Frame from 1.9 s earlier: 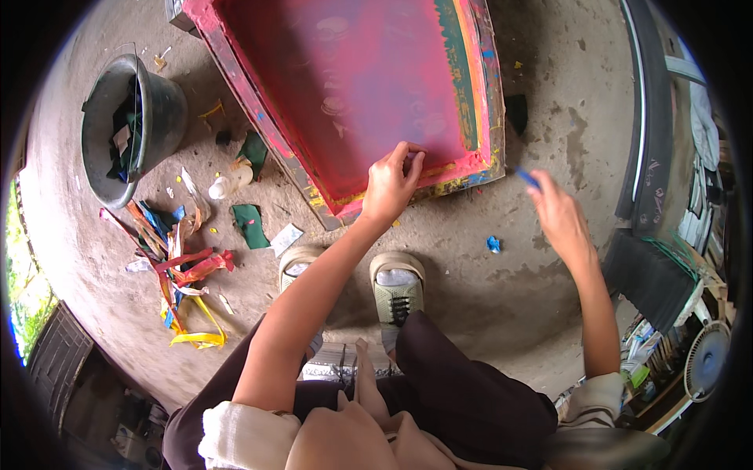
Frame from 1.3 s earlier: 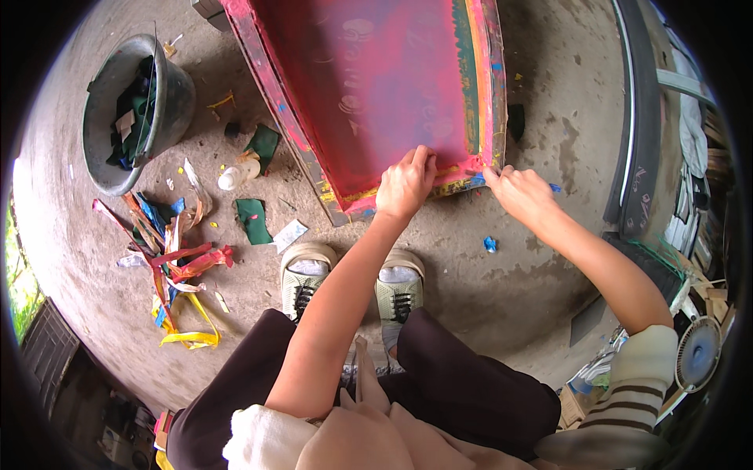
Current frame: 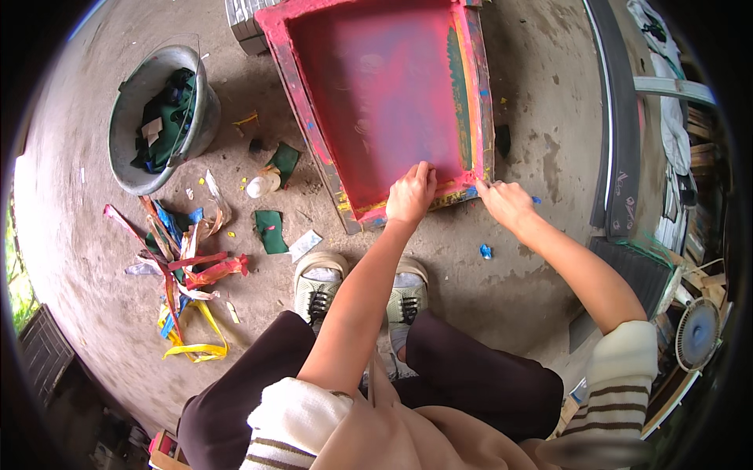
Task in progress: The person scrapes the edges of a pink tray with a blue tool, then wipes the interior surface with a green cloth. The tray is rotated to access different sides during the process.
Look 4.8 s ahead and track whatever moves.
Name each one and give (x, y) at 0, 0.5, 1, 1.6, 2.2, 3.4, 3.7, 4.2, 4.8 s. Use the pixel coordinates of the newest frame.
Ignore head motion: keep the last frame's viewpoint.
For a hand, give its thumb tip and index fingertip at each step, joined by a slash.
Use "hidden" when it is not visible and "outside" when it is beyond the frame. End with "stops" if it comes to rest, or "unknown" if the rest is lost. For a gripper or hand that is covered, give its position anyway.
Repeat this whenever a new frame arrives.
blue utility knife: (500, 193) (498, 195) (483, 200) (497, 191) (484, 198) (482, 196) (487, 195) stops
right hand: (492, 195)/(488, 188) (486, 196)/(483, 188) (473, 190)/(479, 193) (486, 193)/(485, 188) (473, 190)/(479, 191) stops

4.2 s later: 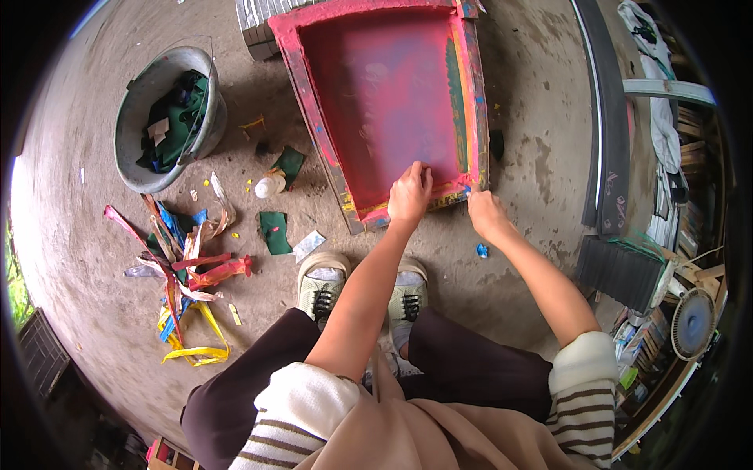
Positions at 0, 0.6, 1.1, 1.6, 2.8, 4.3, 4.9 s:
blue utility knife: (481, 202) (487, 202) (493, 203) (488, 200) (484, 199) (497, 193) (485, 205)

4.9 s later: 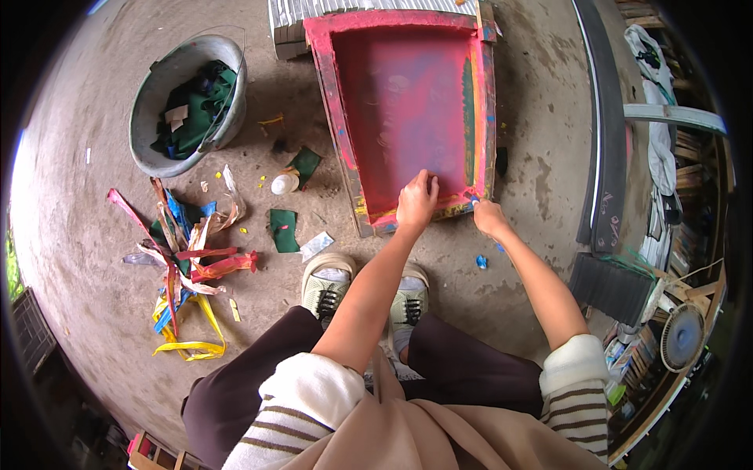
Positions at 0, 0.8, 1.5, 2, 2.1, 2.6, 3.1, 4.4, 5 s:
blue utility knife: (485, 217) (490, 209) (495, 226) (496, 203) (495, 202) (495, 202) (496, 201) (498, 208) (482, 211)
left hand: (435, 178)/(431, 178) (436, 181)/(431, 180) (443, 196)/(441, 191) (454, 199)/(470, 194) (451, 198)/(468, 193) (454, 193)/(467, 191) (447, 197)/(468, 193) (446, 225)/(450, 199) (438, 213)/(429, 202)
right hand: (471, 202)/(475, 204) (477, 207)/(477, 204) (487, 209)/(488, 215) (481, 192)/(488, 197) (478, 193)/(485, 196) (477, 192)/(483, 195) (476, 193)/(483, 197) (489, 211)/(485, 205) (478, 210)/(478, 211)

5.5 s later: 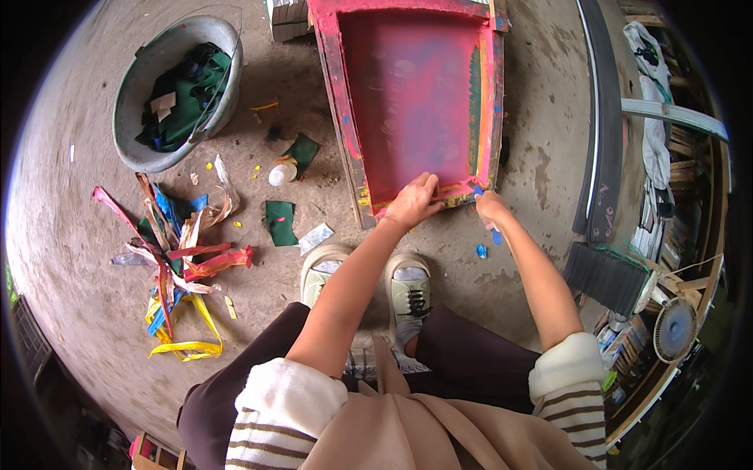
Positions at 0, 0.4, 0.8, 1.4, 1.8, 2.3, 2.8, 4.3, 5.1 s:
blue utility knife: (486, 211) (502, 198) (494, 210) (487, 210) (488, 212) (506, 190) (491, 232) stops
left hand: (441, 203)/(433, 189) (444, 204)/(435, 191) (445, 204)/(436, 191) (448, 207)/(450, 187) (465, 202)/(456, 185) (454, 184)/(444, 182) (422, 175)/(417, 171) (423, 172)/(424, 168) (424, 172)/(425, 169)
right hand: (475, 193)/(476, 209) (490, 199)/(490, 198) (481, 200)/(486, 198) (477, 195)/(480, 201) (476, 197)/(481, 203) (500, 189)/(505, 192) (472, 184)/(488, 170) (464, 178)/(467, 170) (465, 188)/(474, 180)

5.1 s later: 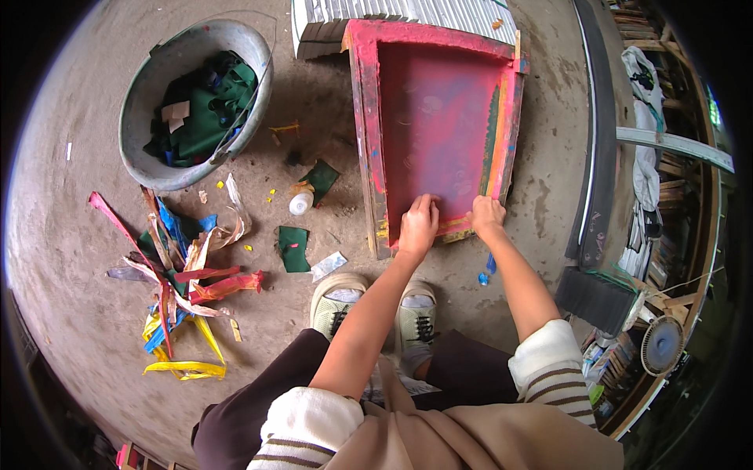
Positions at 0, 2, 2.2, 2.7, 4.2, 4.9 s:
left hand: (433, 204)/(434, 200) (438, 212)/(436, 208) (439, 214)/(443, 207) (456, 225)/(459, 199) (470, 213)/(455, 208) (479, 200)/(468, 200)
right hand: (468, 217)/(476, 210) (483, 209)/(480, 207) (472, 212)/(473, 212) (472, 210)/(473, 212) (486, 217)/(491, 220) (479, 207)/(491, 209)

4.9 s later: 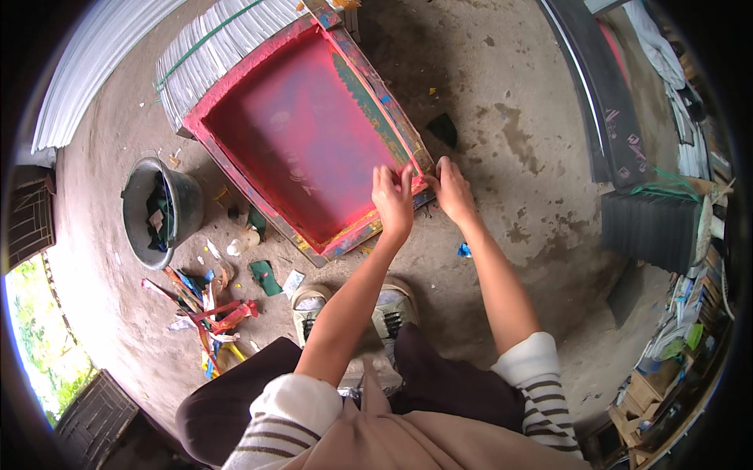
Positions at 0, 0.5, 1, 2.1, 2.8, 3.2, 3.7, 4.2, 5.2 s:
blue utility knife: (458, 223) (458, 223) (458, 223) (463, 200) (478, 196) (461, 197) (469, 188) (459, 193) (449, 194)
left hand: (410, 168)/(398, 173) (332, 227)/(332, 196) (175, 327)/(155, 316) (392, 233)/(392, 199) (409, 216)/(414, 187) (408, 218)/(407, 194) (409, 216)/(409, 192) (400, 205)/(392, 179) (401, 220)/(397, 199)
right hand: (426, 173)/(442, 168) (432, 171)/(444, 161) (293, 209)/(299, 194) (456, 213)/(471, 195) (476, 206)/(479, 198) (464, 198)/(460, 192) (467, 191)/(463, 181) (458, 197)/(460, 189) (450, 196)/(456, 193)

